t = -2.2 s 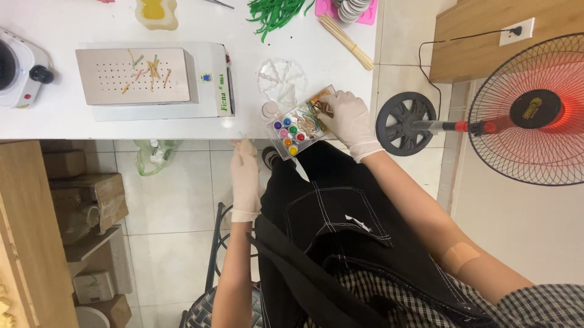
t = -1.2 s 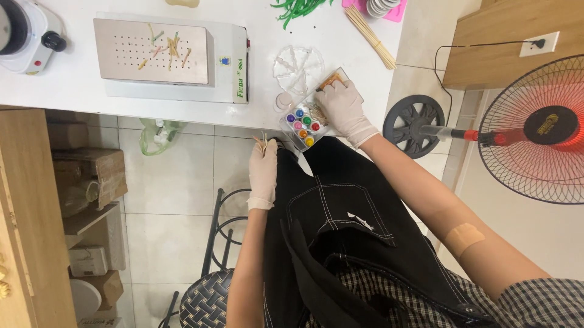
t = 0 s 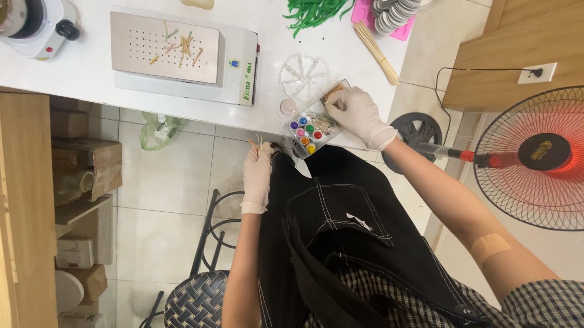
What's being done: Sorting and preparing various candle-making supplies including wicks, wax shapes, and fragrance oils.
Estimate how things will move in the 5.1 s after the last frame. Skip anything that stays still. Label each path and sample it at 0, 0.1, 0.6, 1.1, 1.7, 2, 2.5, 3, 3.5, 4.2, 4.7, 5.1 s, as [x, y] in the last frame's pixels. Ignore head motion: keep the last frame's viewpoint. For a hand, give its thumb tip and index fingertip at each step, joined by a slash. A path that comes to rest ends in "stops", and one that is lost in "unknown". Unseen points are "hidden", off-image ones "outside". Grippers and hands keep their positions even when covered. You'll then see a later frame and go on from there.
bundle of colored wick pieces: [256, 145] [257, 143] [262, 128] [208, 161] [195, 151] [213, 135] [250, 135] [258, 140] [285, 132] [296, 128] [302, 129] [300, 125]
pinch of yellowish wick pieces: [330, 106] [333, 102] [312, 99] [166, 79] hidden hidden hidden hidden hidden hidden hidden hidden
short dark curved wick: hidden hidden hidden hidden [172, 79] [289, 78] [354, 107] hidden hidden [363, 109] stops
short pale wick piece: hidden hidden hidden hidden hidden hidden hidden hidden [325, 119] [319, 138] [319, 141] [312, 145]
left hand: [266, 145]/[271, 152] [266, 144]/[271, 151] [275, 126]/[281, 135] [218, 155]/[228, 163] [208, 143]/[215, 151] [225, 133]/[235, 141] [261, 135]/[267, 143] [269, 139]/[274, 148] [298, 130]/[303, 134] [304, 127]/[310, 133] [315, 129]/[318, 131] [304, 130]/[309, 132]
right hand: [328, 108]/[331, 107] [338, 102]/[334, 103] [317, 97]/[309, 104] [171, 77]/[172, 72] [189, 68]/[191, 65] [300, 72]/[292, 66] [360, 112]/[359, 106] [343, 119]/[338, 112] [335, 123]/[332, 118] [327, 143]/[325, 130] [324, 146]/[328, 130] [318, 152]/[320, 141]

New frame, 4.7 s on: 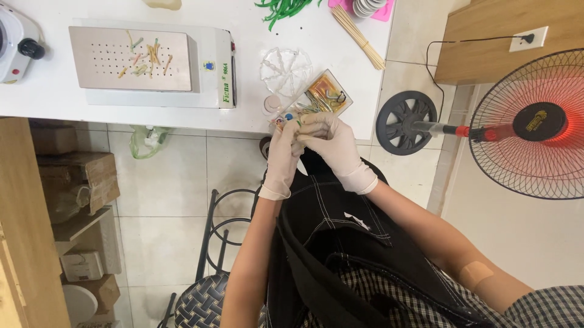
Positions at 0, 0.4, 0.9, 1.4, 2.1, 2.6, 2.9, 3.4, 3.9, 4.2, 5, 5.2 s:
bundle of colored wick pieces: [279, 122] [278, 118] [247, 128] [246, 131] [245, 134] [241, 131] [260, 121] [294, 92] [289, 96] [286, 96] [296, 100] [279, 99]
pinch of green and yellow wicks: hidden hidden hidden hidden hidden hidden [320, 102] [328, 102] [330, 105] [332, 101] [311, 91] [293, 94]
left hand: [292, 121]/[297, 123] [282, 123]/[288, 124] [256, 124]/[264, 135] [257, 127]/[265, 138] [254, 132]/[263, 142] [253, 130]/[259, 141] [274, 118]/[278, 125] [307, 92]/[311, 102] [305, 98]/[304, 110] [297, 97]/[301, 106] [308, 102]/[313, 107] [291, 102]/[294, 106]
right hand: [303, 138]/[306, 121] [298, 145]/[299, 133] [314, 111]/[316, 111] [308, 109]/[309, 106] [298, 99]/[307, 102] [305, 104]/[311, 105] [324, 104]/[320, 104] [331, 96]/[327, 99] [337, 91]/[330, 95] [340, 91]/[331, 94] [318, 87]/[308, 88] [301, 89]/[296, 87]

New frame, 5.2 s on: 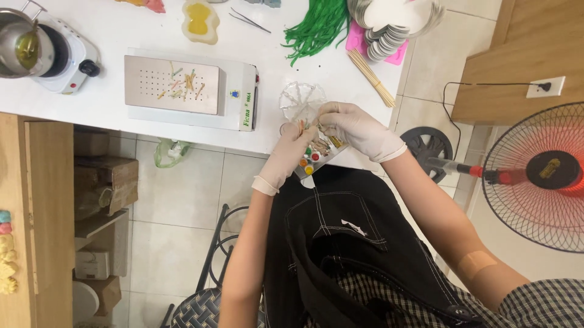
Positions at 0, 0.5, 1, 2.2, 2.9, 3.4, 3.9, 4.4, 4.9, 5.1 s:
bundle of colored wick pieces: [301, 126] [231, 110] [160, 130] [163, 151] [222, 142] [248, 144] [242, 149] [246, 154] [251, 164] [245, 167]
pinch of green and yellow wicks: [315, 123] [232, 107] [170, 97] [155, 110] hidden hidden hidden hidden hidden hidden
left hand: [312, 130]/[314, 133] [240, 114]/[245, 115] [171, 130]/[180, 138] [169, 143]/[184, 141] [225, 132]/[249, 125] [252, 137]/[272, 138] [250, 144]/[251, 158] [250, 149]/[255, 166] [255, 168]/[260, 173] [245, 168]/[252, 176]
right hand: [323, 120]/[318, 117] [235, 106]/[227, 109] [175, 97]/[175, 96] [169, 115]/[164, 108] [239, 146]/[240, 135] [270, 149]/[273, 145] [330, 129]/[329, 122] [320, 129]/[320, 125] [317, 130]/[323, 129] [298, 140]/[300, 137]

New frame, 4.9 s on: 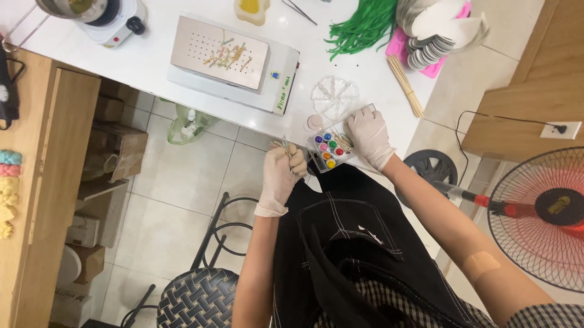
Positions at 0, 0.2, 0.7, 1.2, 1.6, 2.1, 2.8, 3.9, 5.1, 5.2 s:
bundle of colored wick pieces: [283, 145] [275, 148] [265, 144] [273, 135] [289, 132] [288, 135] [318, 130] [321, 146] [301, 143] [300, 142]
short yellowish wick piece: hidden [335, 124] [236, 52] hidden hidden hidden hidden hidden hidden hidden
short gray-green wick pieces: hidden hidden hidden hidden hidden hidden [351, 143] [332, 159] [307, 164] hidden
left hand: [286, 150]/[291, 156] [275, 149]/[280, 158] [266, 147]/[270, 155] [274, 139]/[276, 147] [289, 136]/[290, 146] [289, 140]/[289, 151] [330, 132]/[326, 141] [328, 146]/[326, 158] [307, 141]/[309, 154] [307, 139]/[310, 150]
right hand: [348, 124]/[355, 124] [334, 129]/[336, 126] [246, 54]/[246, 51] [361, 129]/[360, 123] [358, 139]/[360, 139] [351, 137]/[357, 138] [359, 143]/[355, 143] [345, 159]/[347, 155] [351, 123]/[352, 125] [347, 125]/[351, 126]

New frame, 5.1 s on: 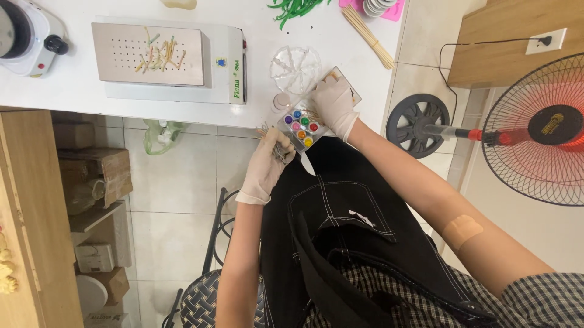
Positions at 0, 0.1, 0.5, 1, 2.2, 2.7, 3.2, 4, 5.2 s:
bundle of colored wick pieces: [267, 133] [265, 132] [278, 118] [251, 114] [254, 122] [257, 121] [257, 122] [281, 107] [310, 116]
left hand: [273, 129]/[278, 143] [272, 128]/[279, 138] [290, 111]/[295, 123] [265, 112]/[268, 124] [265, 121]/[268, 135] [269, 120]/[270, 134] [269, 121]/[270, 135] [296, 100]/[301, 111] [307, 89]/[318, 111]
right hand: [319, 97]/[322, 100] [316, 100]/[321, 100] [313, 124]/[307, 124] [352, 100]/[350, 93] [330, 110]/[330, 107] [327, 114]/[328, 109] [331, 110]/[328, 107] [333, 99]/[327, 101] [339, 117]/[331, 114]

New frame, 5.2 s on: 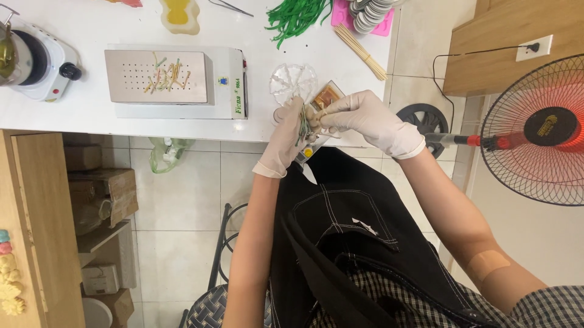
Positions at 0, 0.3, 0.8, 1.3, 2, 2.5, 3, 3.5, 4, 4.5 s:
bundle of colored wick pieces: [301, 123] [305, 125] [301, 124] [292, 134] [292, 142] [280, 134] [267, 141] [262, 142] [264, 144] [270, 139]
tangle of white wick pieces: [317, 121] [315, 120] [319, 115] [324, 113] [303, 130] hidden hidden hidden hidden hidden
left hand: [297, 98]/[308, 118] [306, 106]/[315, 125] [301, 104]/[302, 127] [292, 106]/[294, 128] [290, 110]/[305, 128] [272, 121]/[279, 147] [262, 124]/[269, 146] [257, 125]/[266, 144] [260, 127]/[266, 148] [271, 123]/[275, 139]
right hand: [328, 122]/[320, 119] [317, 122]/[314, 117] [326, 111]/[319, 107] [332, 97]/[333, 98] [304, 141]/[306, 133] [329, 98]/[324, 90] [309, 124]/[306, 119] [309, 114]/[307, 114] [322, 116]/[323, 114] [333, 112]/[333, 107]

